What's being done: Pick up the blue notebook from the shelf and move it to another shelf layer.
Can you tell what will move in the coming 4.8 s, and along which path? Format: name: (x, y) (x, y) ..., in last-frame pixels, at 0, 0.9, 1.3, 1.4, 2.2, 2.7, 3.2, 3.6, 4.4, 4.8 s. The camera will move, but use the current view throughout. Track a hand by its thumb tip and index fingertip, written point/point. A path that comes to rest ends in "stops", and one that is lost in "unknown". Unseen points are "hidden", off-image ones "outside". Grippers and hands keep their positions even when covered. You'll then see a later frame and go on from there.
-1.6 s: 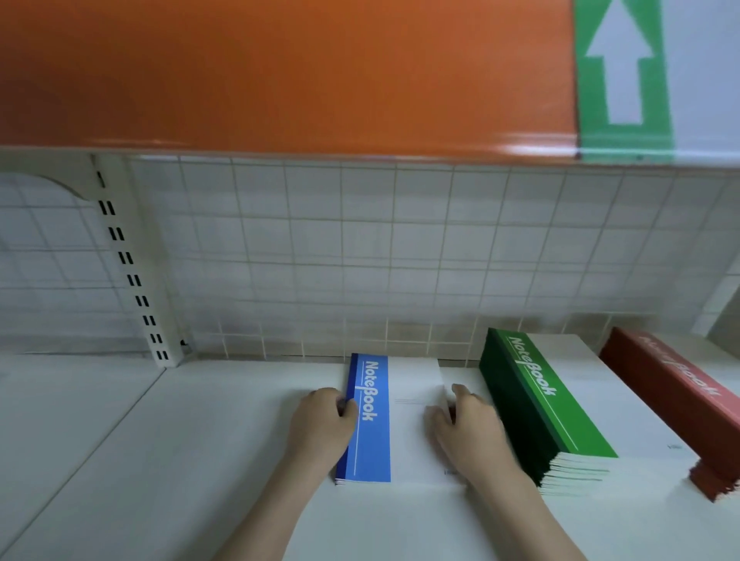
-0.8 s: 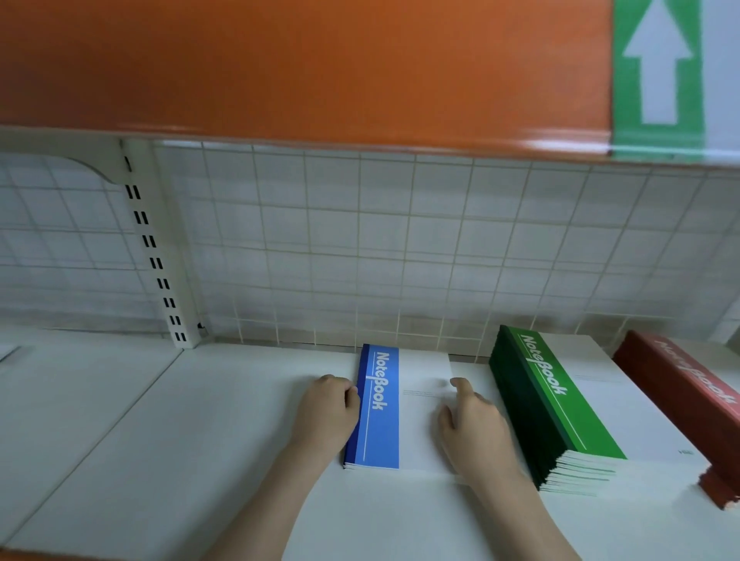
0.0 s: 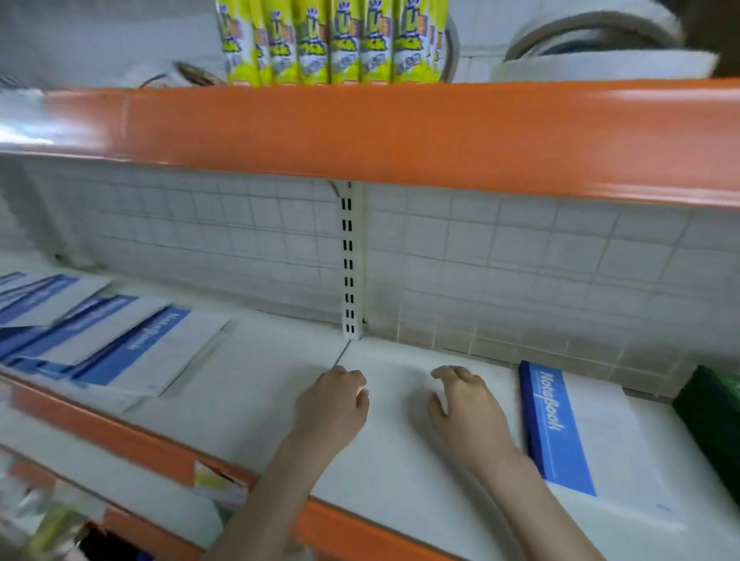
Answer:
bunch of blue and white notebooks: (156, 349) (156, 349) (156, 349) (156, 349) (156, 349) (156, 349) (162, 346) (133, 346) (162, 352) (165, 355)
left hand: (364, 379)/(365, 375) (45, 413)/(71, 396) outside/(24, 383) outside/(24, 370) (81, 329)/(98, 324) (115, 328)/(127, 316) (113, 326)/(122, 301) (119, 323)/(122, 280) (128, 308)/(147, 302) (131, 308)/(149, 303)
right hand: (434, 389)/(432, 363) (96, 403)/(107, 381) (37, 383)/(50, 356) (36, 372)/(47, 351) (106, 330)/(120, 319) (108, 337)/(145, 322) (141, 319)/(162, 295) (115, 299)/(124, 304) (138, 314)/(156, 303) (106, 328)/(141, 317)

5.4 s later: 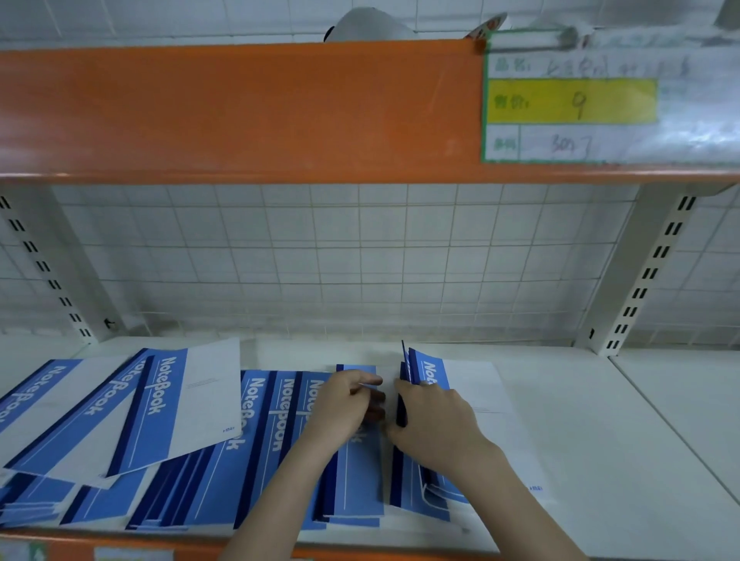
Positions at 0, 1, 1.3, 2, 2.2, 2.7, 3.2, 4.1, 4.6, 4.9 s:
bunch of blue and white notebooks: (460, 428) (407, 418) (387, 360) (369, 365) (381, 366) (513, 430) outside outside outside outside
left hand: (361, 389)/(382, 377) (378, 381)/(378, 373) (352, 338)/(347, 325) (357, 368)/(350, 361) (368, 351)/(366, 359) (460, 370)/(472, 393) outside outside outside outside
right hand: (389, 405)/(399, 398) (373, 390)/(378, 388) (418, 337)/(432, 320) (420, 357)/(395, 346) (435, 352)/(410, 363) (582, 416)/(569, 447) outside outside outside outside

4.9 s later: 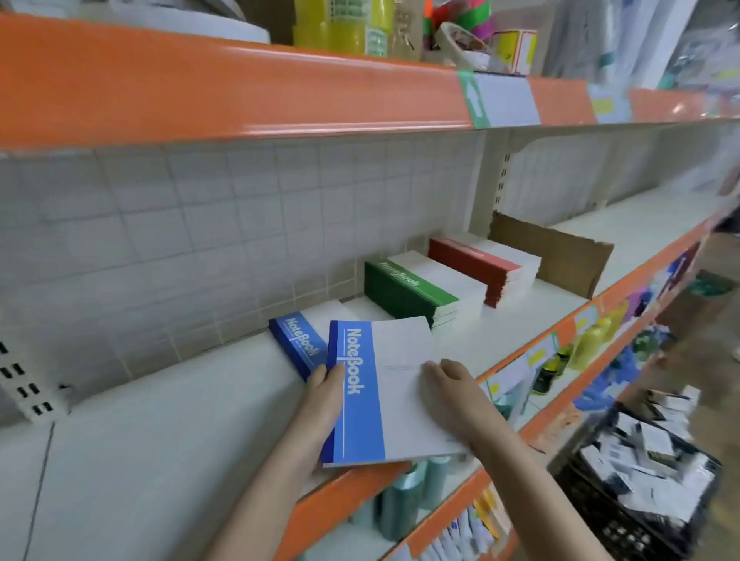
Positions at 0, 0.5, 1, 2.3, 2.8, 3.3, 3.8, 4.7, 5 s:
bunch of blue and white notebooks: (391, 390) (343, 358) (322, 350) (318, 353) (317, 353) (311, 326) stops
left hand: (340, 361)/(347, 372) (305, 343)/(308, 363) (291, 335)/(284, 349) (283, 340)/(293, 362) (282, 339)/(291, 362) (270, 337)/(261, 336) (126, 451)/(103, 440) unknown
right hand: (428, 361)/(430, 383) (373, 320)/(384, 333) (353, 308)/(366, 317) (352, 315)/(360, 328) (350, 319)/(357, 326) (317, 315)/(311, 303) (190, 402)/(165, 388) unknown

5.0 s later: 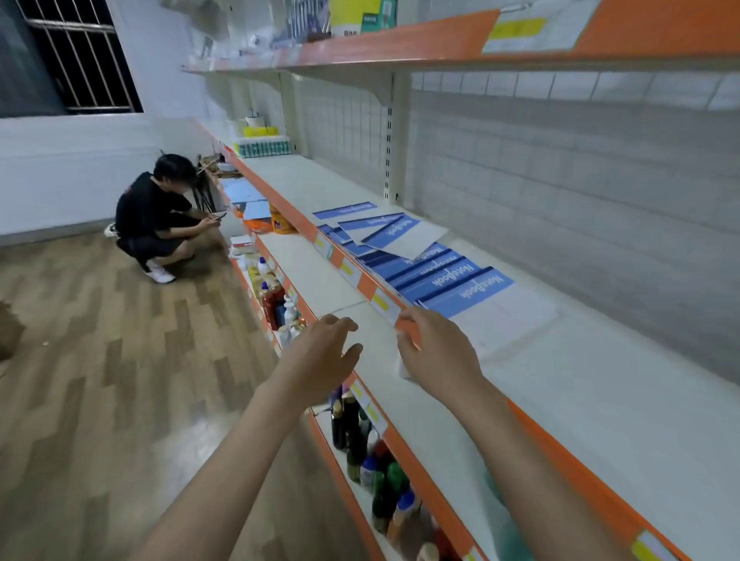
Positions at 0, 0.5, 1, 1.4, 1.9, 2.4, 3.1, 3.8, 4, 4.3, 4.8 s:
bunch of blue and white notebooks: (488, 309) (488, 309) (488, 309) (488, 309) (479, 309) (485, 317) (485, 317) (483, 312) (481, 309) (479, 301) (455, 279)
left hand: (359, 339)/(358, 320) (374, 267)/(376, 255) (438, 260)/(444, 253) (454, 266)/(446, 273) (459, 272)/(475, 269) (457, 270)/(476, 272) (453, 272)/(474, 273) (453, 274)/(475, 272) (453, 272)/(476, 272) (459, 260)/(465, 270) (455, 251)/(462, 250)
right hand: (402, 326)/(398, 311) (394, 261)/(397, 253) (459, 262)/(461, 261) (450, 275)/(482, 285) (464, 269)/(476, 275) (451, 278)/(477, 278) (475, 277)/(489, 260) (456, 279)/(467, 274) (460, 274)/(470, 273) (470, 253)/(489, 250) (456, 248)/(476, 235)

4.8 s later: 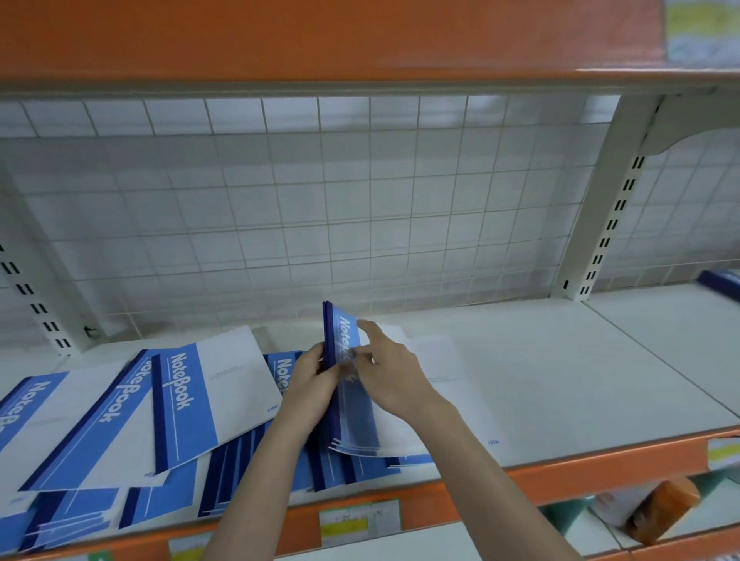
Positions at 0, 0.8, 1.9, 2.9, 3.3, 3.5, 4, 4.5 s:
bunch of blue and white notebooks: (372, 384) (361, 333) outside outside outside outside outside outside
left hand: (352, 355)/(360, 348) (354, 345)/(349, 325) (724, 354)/(722, 375) outside outside outside outside outside
right hand: (359, 351)/(354, 318) (394, 342)/(382, 318) outside outside outside outside outside outside

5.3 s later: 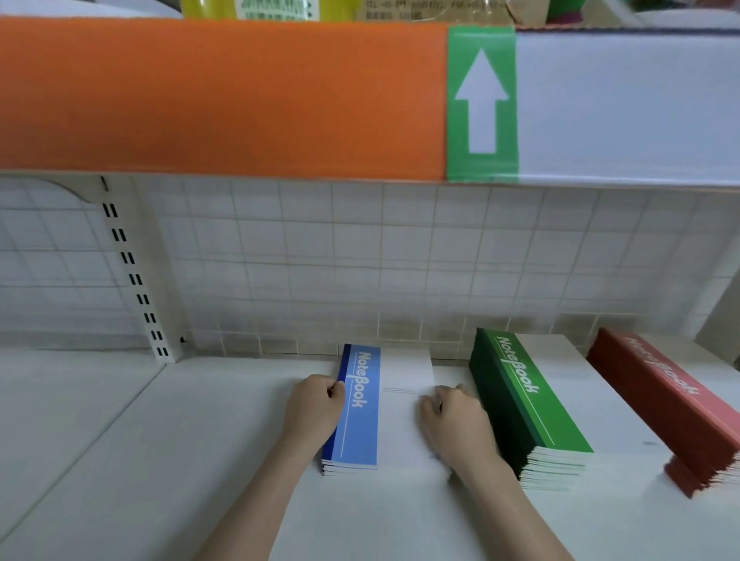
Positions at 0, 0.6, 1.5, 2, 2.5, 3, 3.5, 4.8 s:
left hand: (336, 380)/(325, 400) (335, 379)/(324, 406) (328, 375)/(325, 406) (269, 388)/(271, 379) outside outside outside outside
right hand: (427, 391)/(435, 414) (426, 393)/(428, 411) (427, 391)/(430, 393) (359, 380)/(366, 359) (61, 459)/(75, 422) outside outside outside

